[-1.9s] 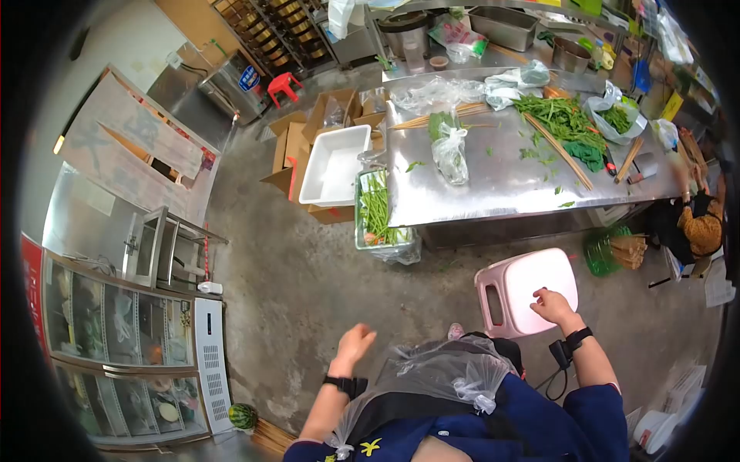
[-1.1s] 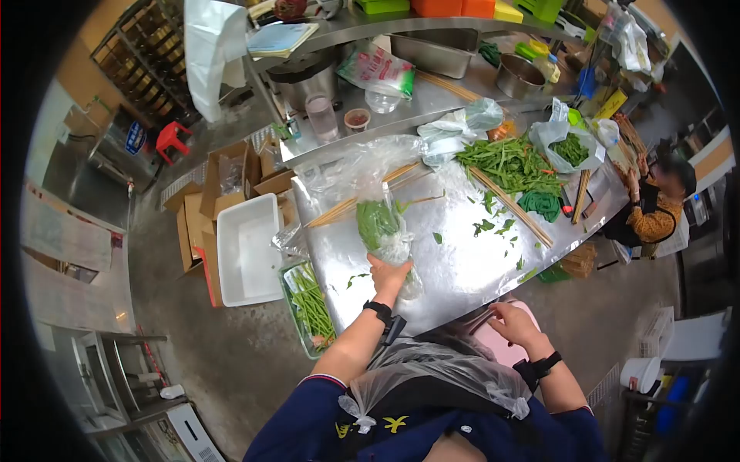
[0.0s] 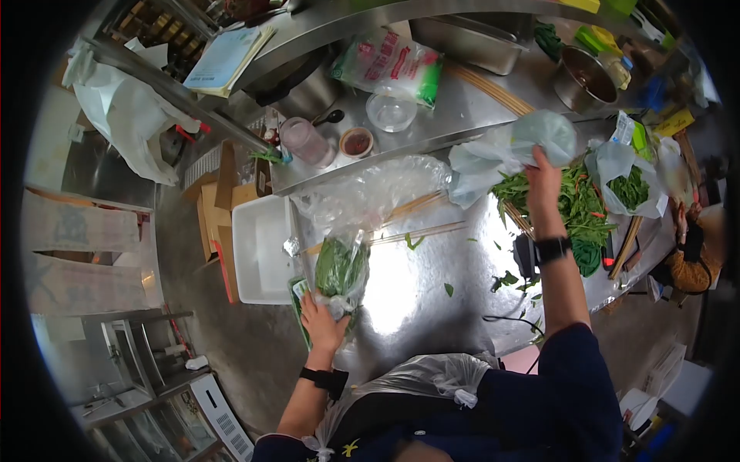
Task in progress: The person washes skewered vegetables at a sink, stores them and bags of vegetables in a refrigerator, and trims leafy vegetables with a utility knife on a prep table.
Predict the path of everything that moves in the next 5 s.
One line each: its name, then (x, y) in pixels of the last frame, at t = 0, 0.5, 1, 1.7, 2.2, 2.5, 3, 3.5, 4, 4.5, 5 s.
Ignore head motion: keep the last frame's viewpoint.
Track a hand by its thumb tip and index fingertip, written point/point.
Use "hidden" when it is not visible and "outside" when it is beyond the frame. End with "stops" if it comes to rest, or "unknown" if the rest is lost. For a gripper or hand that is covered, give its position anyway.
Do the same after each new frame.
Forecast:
clear plastic bag of leafy greens: (340, 275) (337, 290) stops
white plastic bag with handles and yellow label: (511, 152) (417, 278) (401, 310) (416, 298) (411, 297) (424, 282) (414, 292) (413, 289) (405, 293) (408, 315) (409, 320)
left hand: (344, 313)/(316, 288) (427, 328)/(421, 297) (403, 339)/(401, 323) (414, 327)/(404, 316) (403, 319)/(396, 320) (378, 313)/(386, 315) (396, 301)/(392, 298) (365, 313)/(388, 305) (398, 325)/(398, 314) (359, 311)/(362, 305) (367, 361)/(369, 347)
right hand: (537, 146)/(540, 141) (450, 280)/(458, 251) (407, 330)/(411, 320) (429, 313)/(432, 292) (425, 297)/(427, 288) (464, 256)/(460, 252) (457, 255)/(448, 253) (438, 286)/(437, 285) (430, 296)/(433, 283) (447, 320)/(441, 307) (411, 346)/(398, 341)

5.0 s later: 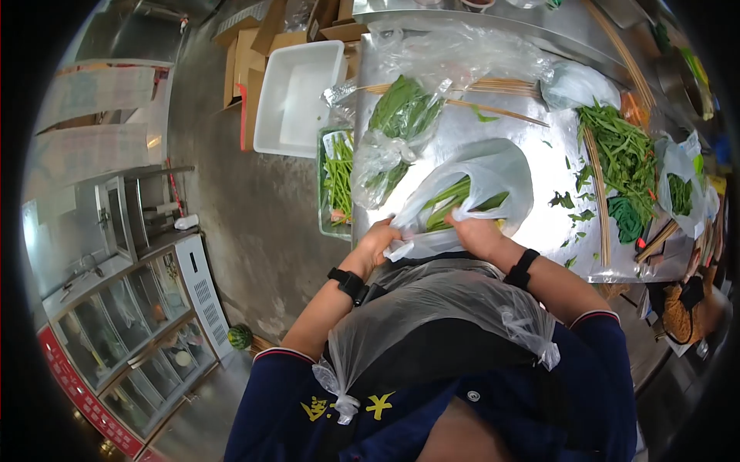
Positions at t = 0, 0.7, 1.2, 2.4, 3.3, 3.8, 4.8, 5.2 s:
white plastic bag with handles and yellow label: (462, 200) (468, 192) (473, 191) (475, 196) (478, 193) (456, 214) (439, 222) (451, 219)
bunch of long green lettuce: (453, 200) (462, 194) (464, 200) (475, 196) (487, 189) (572, 171) (526, 164) (526, 164)
smaller bunch of long green lettuce: hidden hidden hidden hidden hidden hidden (443, 225) (462, 219)
left hand: (404, 232)/(406, 218) (403, 184)/(410, 187) (407, 183)/(419, 185) (412, 171)/(438, 176) (419, 170)/(448, 174) (407, 181)/(423, 184) (391, 202)/(400, 204) (406, 191)/(425, 195)
right hand: (459, 229)/(446, 219) (467, 209)/(461, 188) (462, 196)/(457, 185) (471, 212)/(467, 194) (481, 202)/(469, 184) (697, 191)/(695, 160) (509, 228)/(514, 201) (453, 224)/(450, 212)

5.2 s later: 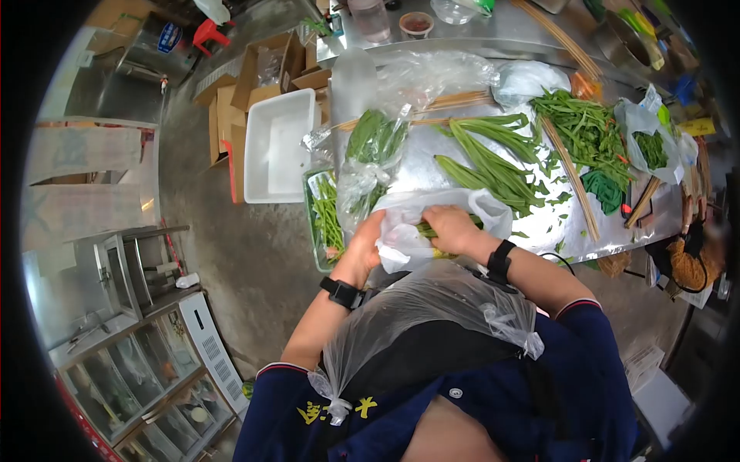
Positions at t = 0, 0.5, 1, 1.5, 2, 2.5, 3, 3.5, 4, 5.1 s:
clear plastic bag of leafy greens: (370, 165) (370, 165) (370, 165) (370, 165) (370, 165) (370, 165) (376, 168) (280, 268) (224, 400) (168, 368)
white plastic bag with handles and yellow label: (434, 229) (410, 234) (426, 230) (446, 177) (387, 96) (388, 95) (392, 95) (392, 95) hidden hidden
wrapped white bag of vegetables with yellow label: (530, 84) (530, 84) (530, 84) (530, 84) (530, 84) (529, 71) (524, 123) (295, 279) (219, 421) (181, 398)
smaller bunch of long green lettuce: (445, 229) (517, 198) (500, 158) (500, 158) (500, 158) (500, 158) (500, 158) (500, 158) hidden hidden
left hand: (385, 207)/(403, 208) (369, 213)/(371, 220) (374, 223)/(374, 218) (440, 199)/(423, 154) (395, 96)/(390, 77) (394, 97)/(380, 79) (380, 188)/(345, 166) (279, 334)/(280, 302) (248, 450)/(235, 430) (205, 434)/(208, 431)
right hand: (433, 229)/(429, 219) (565, 173)/(549, 143) (472, 217)/(472, 168) (437, 164)/(438, 145) (520, 122)/(521, 117) (530, 80)/(537, 78) (557, 144)/(544, 116) (349, 315)/(315, 249) (237, 426)/(225, 418) (167, 387)/(178, 392)

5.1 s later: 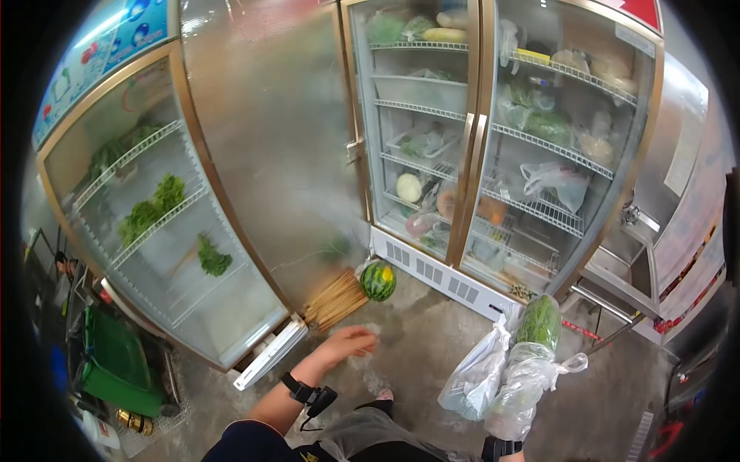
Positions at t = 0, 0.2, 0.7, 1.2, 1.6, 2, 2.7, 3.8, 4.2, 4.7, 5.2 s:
clear plastic bag of leafy greens: (527, 367) (522, 326) (504, 273) (476, 238) (449, 242) (443, 163) (450, 160) (452, 153) (430, 146) (415, 162) (442, 158)
wrapped white bag of vegetables with yellow label: (476, 375) (474, 319) (463, 252) (450, 216) (454, 195) (457, 175) (460, 150) (457, 138) stops
glass refrigerator door with bronze frame: (419, 129) (419, 129) (419, 129) (424, 100) (351, 134) (286, 144) (299, 148) (300, 151) (291, 157) (294, 150) (299, 149)
left hand: (375, 333)/(376, 331) (385, 263)/(386, 269) (450, 176)/(447, 178) (467, 159)/(467, 160) (377, 186)/(390, 198) (293, 194)/(302, 199) (305, 192)/(312, 203) stops
right hand: (518, 375)/(490, 370) (515, 320)/(490, 317) (499, 248)/(480, 249) (476, 225)/(458, 232) (463, 212)/(447, 218) (452, 145)/(446, 150) (452, 165)/(462, 158) (444, 158)/(447, 150) (439, 122)/(435, 123) (429, 140)/(419, 142) (458, 134)/(452, 137)

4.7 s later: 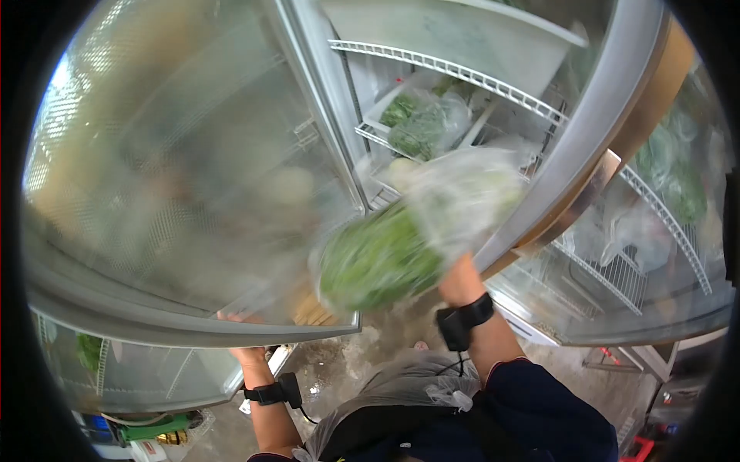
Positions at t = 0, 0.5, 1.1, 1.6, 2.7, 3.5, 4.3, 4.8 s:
clear plastic bag of leafy greens: (416, 234) (472, 165) (484, 148) (488, 142) (483, 144) (489, 124) (490, 152) hidden
glass refrigerator door with bronze frame: (197, 185) (204, 179) (201, 186) (197, 195) (200, 192) (205, 202) (193, 174) (417, 118)
left hand: (219, 309)/(234, 321) (216, 312)/(235, 330) (217, 312)/(234, 329) (213, 314)/(235, 330) (214, 317)/(227, 331) (213, 312)/(234, 328) (235, 316)/(253, 330) (368, 292)/(381, 293)
right hand: (457, 204)/(428, 192) (512, 127)/(495, 125) (478, 162)/(489, 146) (491, 141)/(492, 130) (483, 152)/(491, 145) (502, 127)/(496, 123) (412, 260)/(408, 254) (430, 329)/(433, 322)

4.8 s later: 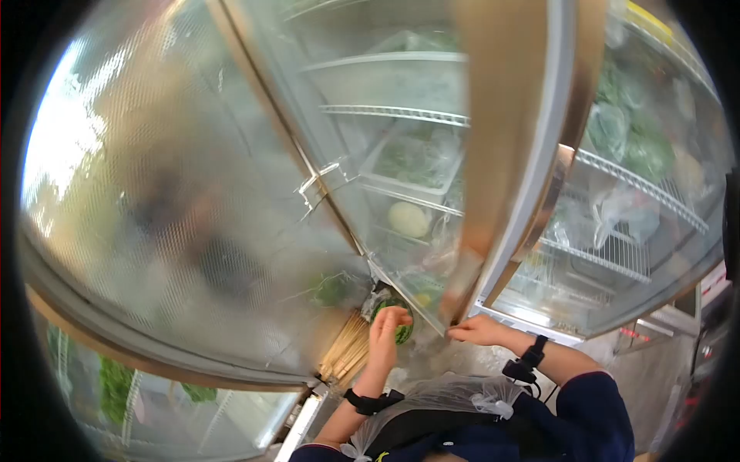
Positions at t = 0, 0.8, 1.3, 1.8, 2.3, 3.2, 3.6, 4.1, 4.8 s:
glass refrigerator door with bronze frame: (405, 162) (422, 167) hidden hidden hidden hidden hidden hidden hidden
left hand: (391, 314)/(401, 314) outside unknown
right hand: (451, 340)/(453, 335) (502, 252)/(498, 260) unknown

